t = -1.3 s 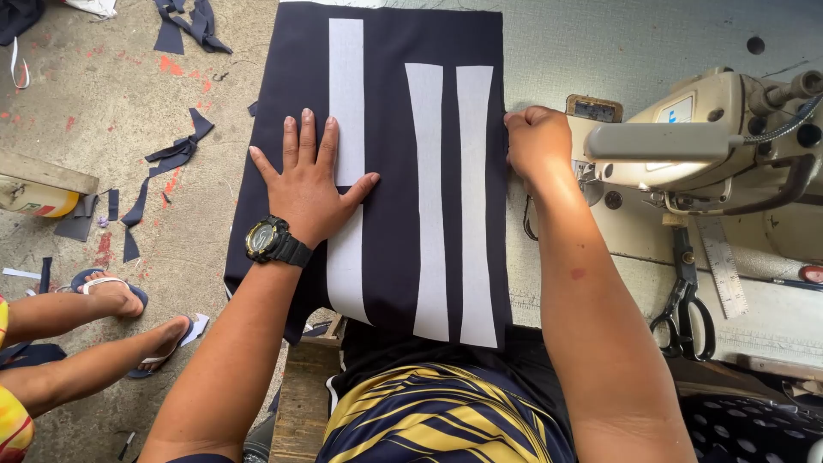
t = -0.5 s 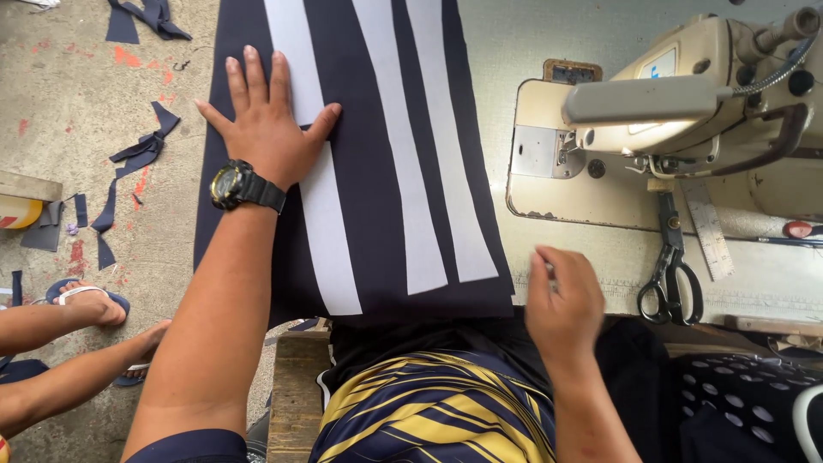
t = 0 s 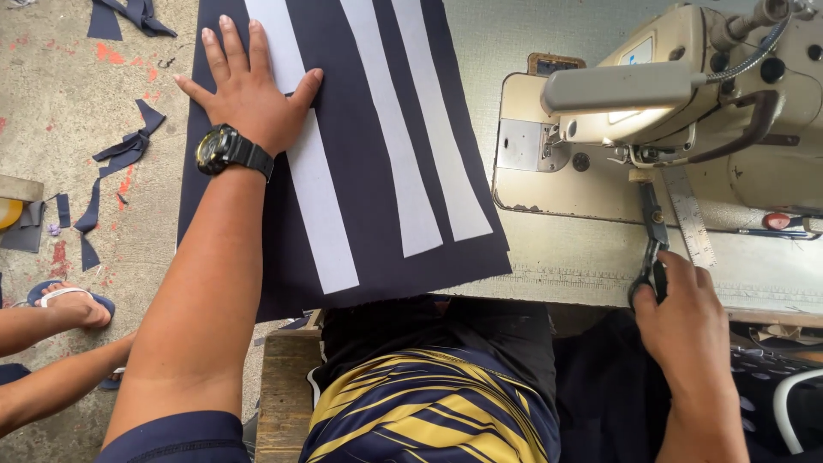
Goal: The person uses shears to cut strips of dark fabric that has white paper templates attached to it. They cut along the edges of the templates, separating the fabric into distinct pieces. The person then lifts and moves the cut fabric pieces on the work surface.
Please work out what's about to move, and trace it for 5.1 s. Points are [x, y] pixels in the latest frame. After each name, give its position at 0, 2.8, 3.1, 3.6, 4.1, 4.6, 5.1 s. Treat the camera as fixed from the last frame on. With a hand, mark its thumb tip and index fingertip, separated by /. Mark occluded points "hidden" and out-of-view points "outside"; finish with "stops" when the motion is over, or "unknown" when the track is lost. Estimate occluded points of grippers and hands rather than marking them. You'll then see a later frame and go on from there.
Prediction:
black tailor's shears: [656, 238] [486, 304] [481, 299] [478, 291] [474, 286] [471, 276] [467, 265]
large navy fabric with white templates: [334, 139] hidden [343, 177] [342, 181] stops
right hand: [647, 289]/[665, 253] [487, 378]/[497, 326] [483, 372]/[493, 318] [477, 362]/[489, 310] [472, 355]/[484, 304] [467, 343]/[480, 294] [465, 333]/[478, 285]

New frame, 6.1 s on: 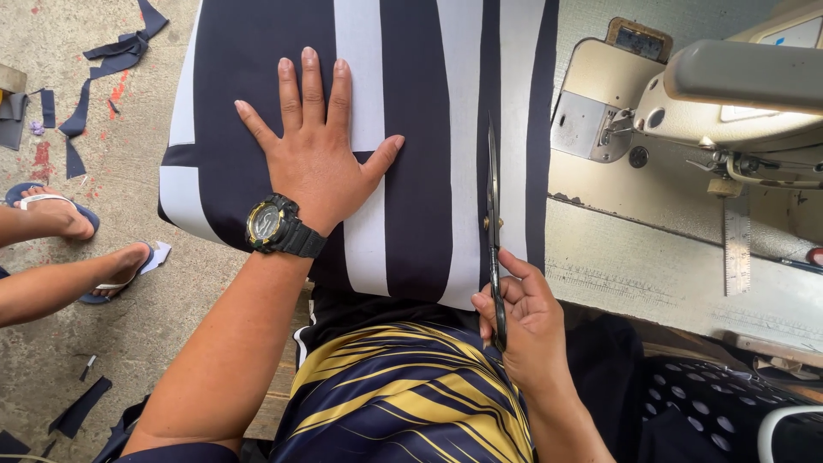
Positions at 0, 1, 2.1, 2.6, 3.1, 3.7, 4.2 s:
black tailor's shears: [494, 231] [495, 184] [499, 114] [503, 81] [502, 56] [514, 110] [509, 189]
large navy fabric with white templates: [366, 152] [365, 151] [362, 149] [361, 149] [350, 151] [331, 127] [335, 126]
left hand: [399, 137]/[342, 61] [404, 152]/[348, 74] [405, 153]/[348, 74] [403, 153]/[347, 74] [402, 156]/[345, 77] [393, 90]/[330, 11] [395, 93]/[328, 12]
right hand: [474, 296]/[497, 250] [471, 240]/[497, 202] [476, 171]/[502, 139] [479, 127]/[505, 102] [480, 98]/[504, 74] [496, 194]/[530, 141] [495, 265]/[525, 209]

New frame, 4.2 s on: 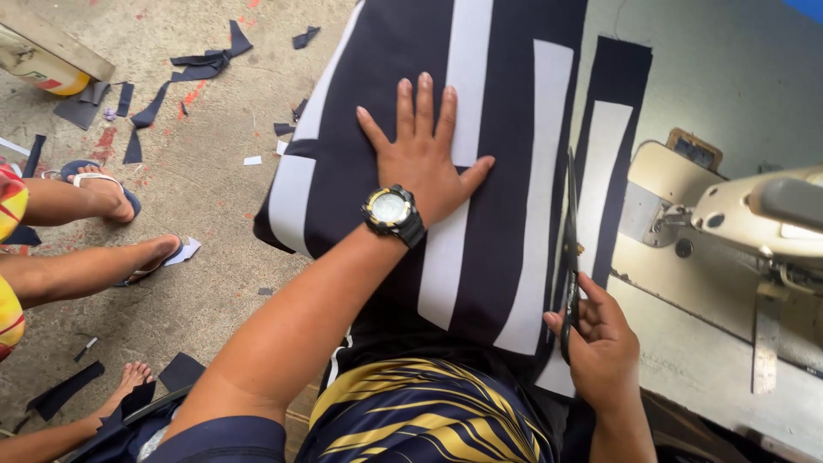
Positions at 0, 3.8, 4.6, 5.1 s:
black tailor's shears: [571, 255] [550, 380] [544, 361] [547, 369]
right hand: [550, 322]/[582, 276] outside/[556, 407] [552, 432]/[548, 379] [557, 442]/[551, 390]

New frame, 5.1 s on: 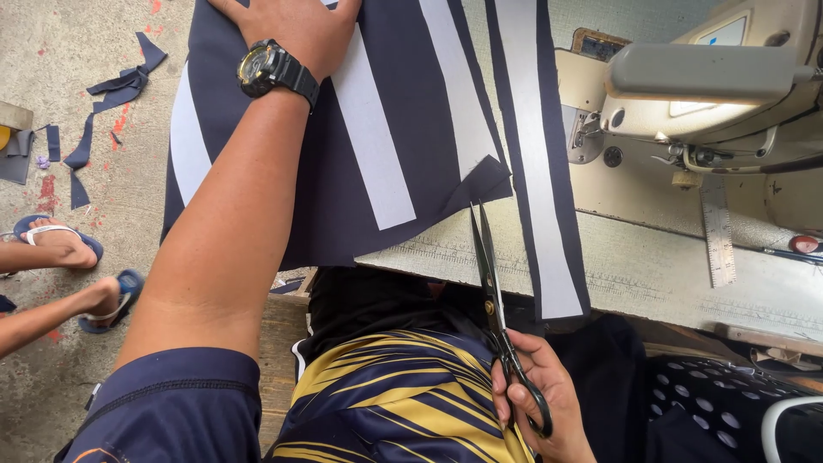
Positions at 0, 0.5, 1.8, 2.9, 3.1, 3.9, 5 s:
black tailor's shears: [495, 315] [498, 315] [499, 304] [499, 303] [509, 309] [492, 290] [476, 310]
large navy fabric with white templates: hidden [344, 131] [332, 124] [324, 124] [330, 119] [338, 134] [333, 123]
right hand: [512, 385]/[504, 335] [512, 388]/[507, 336] [496, 365]/[508, 306] [500, 372]/[510, 310] [506, 385]/[520, 319] [472, 363]/[492, 299] [475, 384]/[484, 324]

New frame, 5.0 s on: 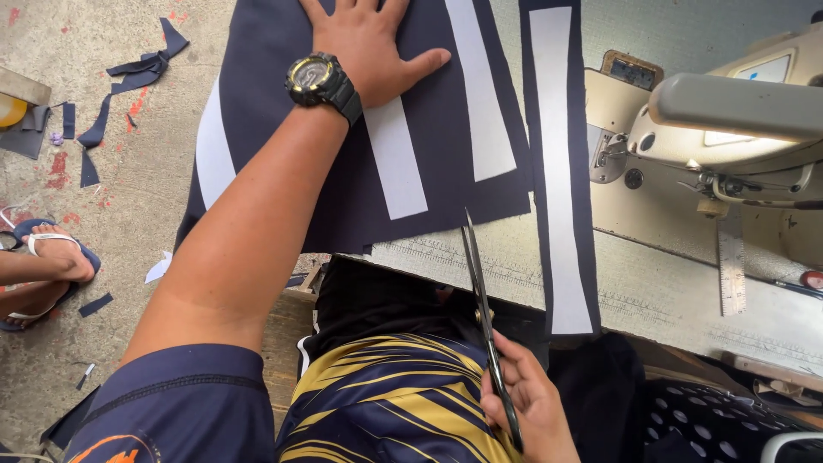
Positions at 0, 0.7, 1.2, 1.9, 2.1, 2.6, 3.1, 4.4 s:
black tailor's shears: [486, 322] [478, 308] [474, 299] [466, 292] [468, 297] [468, 302] [463, 285] [457, 233]
large navy fabric with white templates: [360, 126] [357, 135] [358, 139] [353, 153] [357, 158] [360, 156] [355, 155] [340, 158]
left hand: [445, 54]/outside [447, 68]/outside [453, 88]/[424, 3] [459, 134]/[435, 48] [462, 147]/[440, 64] [420, 128]/[408, 67] [419, 142]/[408, 83] [429, 201]/[422, 144]
right hand: [481, 396]/[493, 336] [468, 380]/[487, 319] [461, 370]/[480, 309] [454, 362]/[474, 302] [455, 366]/[474, 307] [455, 373]/[476, 313] [448, 354]/[471, 295] [437, 298]/[463, 246]

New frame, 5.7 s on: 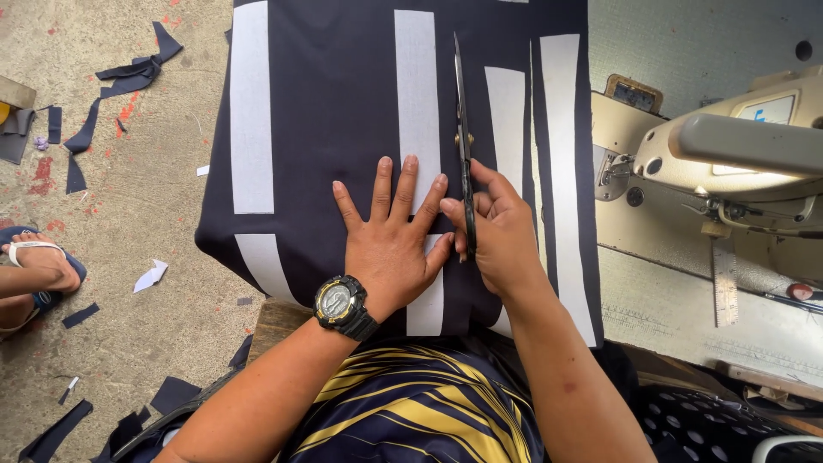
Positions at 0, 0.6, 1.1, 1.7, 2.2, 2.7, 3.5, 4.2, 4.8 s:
black tailor's shears: [464, 148] [461, 113] [470, 110] [511, 118] [497, 173] [488, 175] [562, 180] [584, 205] [679, 358]
large navy fabric with white templates: [347, 174] [336, 172] [333, 174] [338, 155] [359, 133] [349, 137] [363, 140] [374, 133] [382, 135]
navy fabric strip with white template: [564, 177] [564, 177] [564, 177] [590, 172] [600, 182] [600, 182] [614, 179] stops
navy fabric strip with white template: [509, 167] [509, 167] [509, 167] [553, 142] [558, 145] [558, 145] [566, 141] [561, 145] [561, 145]
left hand: [451, 236]/[445, 178] [451, 237]/[443, 178] [448, 231]/[439, 171] [447, 200]/[434, 140] [479, 111]/[463, 50] [377, 133]/[332, 60] [382, 117]/[343, 43] [403, 96]/[365, 22] [409, 101]/[370, 26]
right hand: [444, 203]/[467, 162] [440, 164]/[463, 127] [447, 166]/[484, 123] [499, 186]/[528, 135] [471, 250]/[511, 191] [476, 256]/[502, 197] [540, 256]/[575, 203] [554, 280]/[592, 229] [641, 419]/[688, 379]

